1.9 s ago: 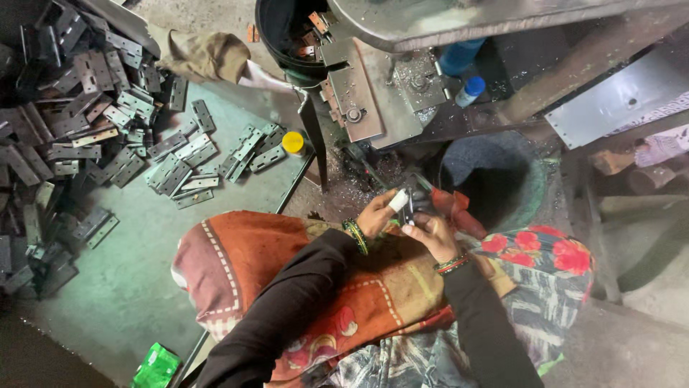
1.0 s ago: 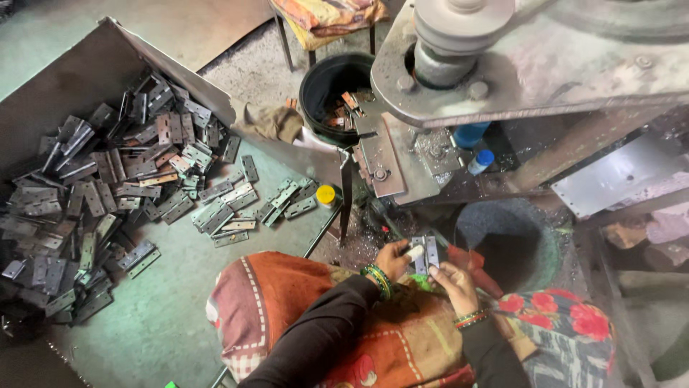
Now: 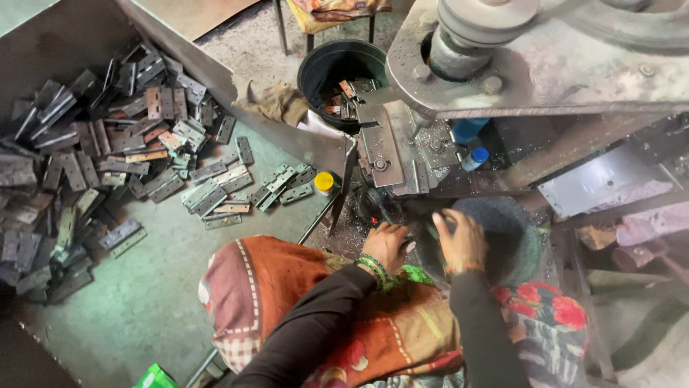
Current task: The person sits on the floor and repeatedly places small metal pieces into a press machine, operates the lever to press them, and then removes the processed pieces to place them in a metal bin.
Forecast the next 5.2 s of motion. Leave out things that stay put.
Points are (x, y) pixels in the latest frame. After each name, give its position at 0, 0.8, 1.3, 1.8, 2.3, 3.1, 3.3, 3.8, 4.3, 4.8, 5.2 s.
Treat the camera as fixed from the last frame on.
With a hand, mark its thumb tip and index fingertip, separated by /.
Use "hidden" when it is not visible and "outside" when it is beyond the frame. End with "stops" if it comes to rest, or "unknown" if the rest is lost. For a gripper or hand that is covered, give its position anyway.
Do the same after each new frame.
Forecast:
press lever with red handle: hidden (442, 249) (446, 251) (441, 249) (447, 251) (453, 251) (461, 246) (452, 249) (455, 251) (452, 248) (449, 243)
steel hinge: (417, 177) (414, 159) (408, 162) (406, 153) (402, 146) (400, 133) (409, 168) (411, 171) (416, 171) (410, 155) (408, 154)
left hand: (401, 249)/(407, 231) (410, 177)/(404, 159) (405, 172)/(400, 151) (402, 173)/(397, 149) (390, 164)/(393, 140) (405, 142)/(396, 118) (418, 186)/(402, 155) (407, 188)/(405, 174) (416, 185)/(401, 165) (407, 170)/(391, 148) (398, 177)/(400, 152)
right hand: (434, 218)/(448, 213) (441, 264)/(448, 235) (444, 268)/(452, 240) (440, 266)/(451, 239) (445, 265)/(457, 240) (451, 266)/(461, 236) (457, 263)/(468, 237) (449, 264)/(457, 240) (449, 265)/(459, 241) (447, 262)/(458, 238) (449, 260)/(461, 235)

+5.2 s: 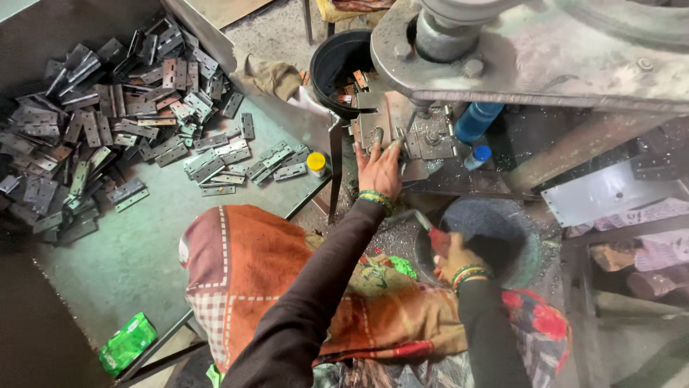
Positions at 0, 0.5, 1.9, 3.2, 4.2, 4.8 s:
steel hinge: (405, 144) (400, 143) (397, 121) hidden hidden hidden
steel hinge: (274, 157) (274, 157) (274, 157) (275, 160) (407, 162) (404, 151)
left hand: (393, 166)/(397, 141) (393, 161)/(394, 138) (392, 156)/(394, 143) (271, 148)/(273, 145) (406, 175)/(400, 147) (399, 161)/(393, 140)

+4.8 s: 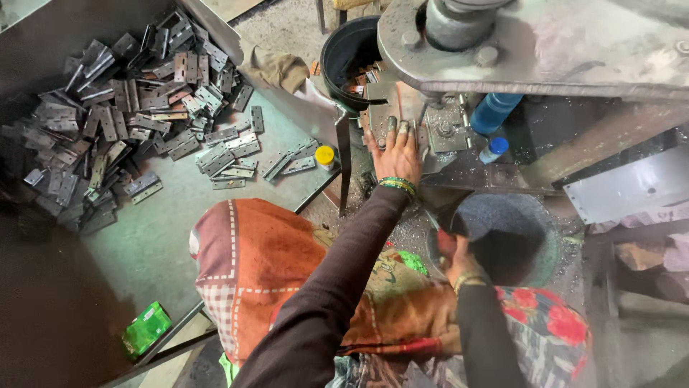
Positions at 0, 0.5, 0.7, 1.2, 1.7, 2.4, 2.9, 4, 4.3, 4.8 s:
press lever with red handle: (446, 241) (450, 234) (449, 227) (447, 242) (447, 240) (446, 230) (440, 227) (452, 238) (456, 231) (457, 227)
steel hinge: (420, 140) (419, 136) (422, 126) (414, 124) (418, 109) (430, 122) (440, 132) (428, 145) (420, 139) (425, 131)
left hand: (414, 151)/(409, 128) (412, 149)/(410, 127) (412, 148)/(413, 127) (406, 131)/(408, 111) (407, 121)/(413, 97) (406, 179)/(410, 157) (430, 134)/(411, 126) (421, 167)/(413, 149) (414, 148)/(411, 133) (410, 151)/(413, 134)
right hand: (445, 259)/(462, 231) (453, 258)/(469, 227) (442, 256)/(461, 225) (445, 251)/(462, 225) (443, 260)/(460, 233) (451, 252)/(468, 230) (443, 250)/(459, 226) (445, 254)/(463, 230) (456, 252)/(473, 235) (460, 250)/(477, 229)

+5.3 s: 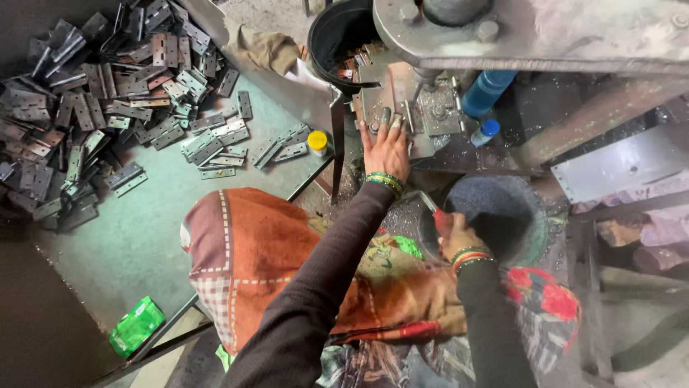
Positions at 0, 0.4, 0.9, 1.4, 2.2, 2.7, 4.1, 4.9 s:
left hand: (400, 144)/(401, 124) (398, 150)/(398, 128) (400, 148)/(399, 130) (403, 145)/(403, 127) (404, 146)/(404, 126) (397, 134)/(399, 110) (409, 139)/(404, 117) (269, 154)/(266, 152)

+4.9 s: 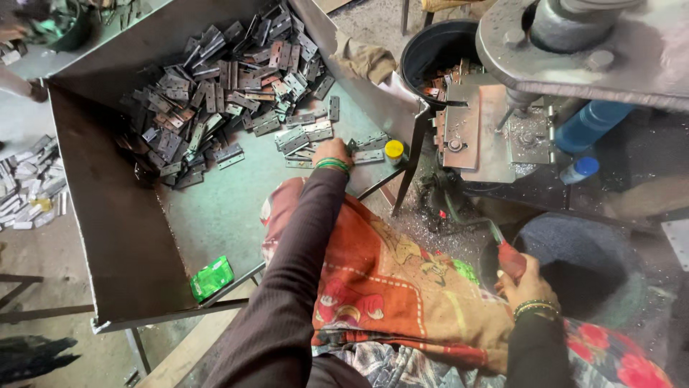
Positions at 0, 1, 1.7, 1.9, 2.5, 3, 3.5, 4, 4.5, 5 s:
steel hinge: (347, 150) (355, 154) (491, 175) (497, 160) (496, 157) (495, 143) (489, 147) (488, 133) (496, 125) (502, 121)
left hand: (344, 152)/(341, 150) (370, 160)/(358, 148) (487, 192)/(494, 155) (484, 181)/(490, 145) (486, 180)/(485, 146) (487, 161)/(484, 131) (479, 161)/(482, 136) (473, 150)/(481, 127) (475, 139)/(488, 114) (487, 137)/(490, 117)
right hand: (502, 273)/(524, 255) (500, 273)/(521, 254) (503, 275)/(525, 258) (501, 272)/(523, 254) (506, 267)/(536, 246) (499, 272)/(520, 249) (508, 275)/(533, 254) stops

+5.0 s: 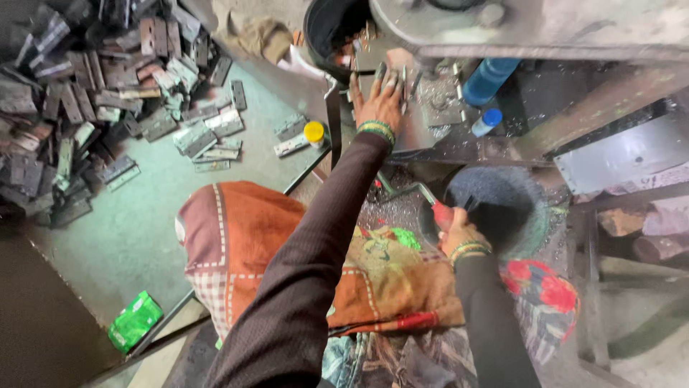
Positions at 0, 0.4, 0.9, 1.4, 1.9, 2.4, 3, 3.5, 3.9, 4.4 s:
press lever with red handle: (441, 214) (440, 217) (438, 217) (443, 213) (434, 216) (433, 205) (428, 215) (441, 205) (442, 200) (433, 210)
steel hinge: (406, 86) (423, 140) (413, 128) (410, 120) (402, 109) (400, 87) (394, 86) (390, 69) (396, 81) (397, 76)
left hand: (399, 104)/(397, 83) (400, 157)/(408, 141) (419, 147)/(415, 131) (403, 138)/(398, 119) (401, 127)/(395, 99) (388, 114)/(392, 85) (387, 117)/(389, 93) (387, 94)/(384, 71) (391, 114)/(387, 99) (393, 113)/(389, 99)
right hand: (441, 234)/(458, 209) (436, 231)/(455, 206) (436, 235)/(451, 210) (439, 231)/(460, 203) (431, 238)/(449, 205) (427, 227)/(444, 200) (427, 227)/(443, 204) (438, 223)/(458, 201) (440, 220)/(459, 195) (429, 230)/(447, 200)

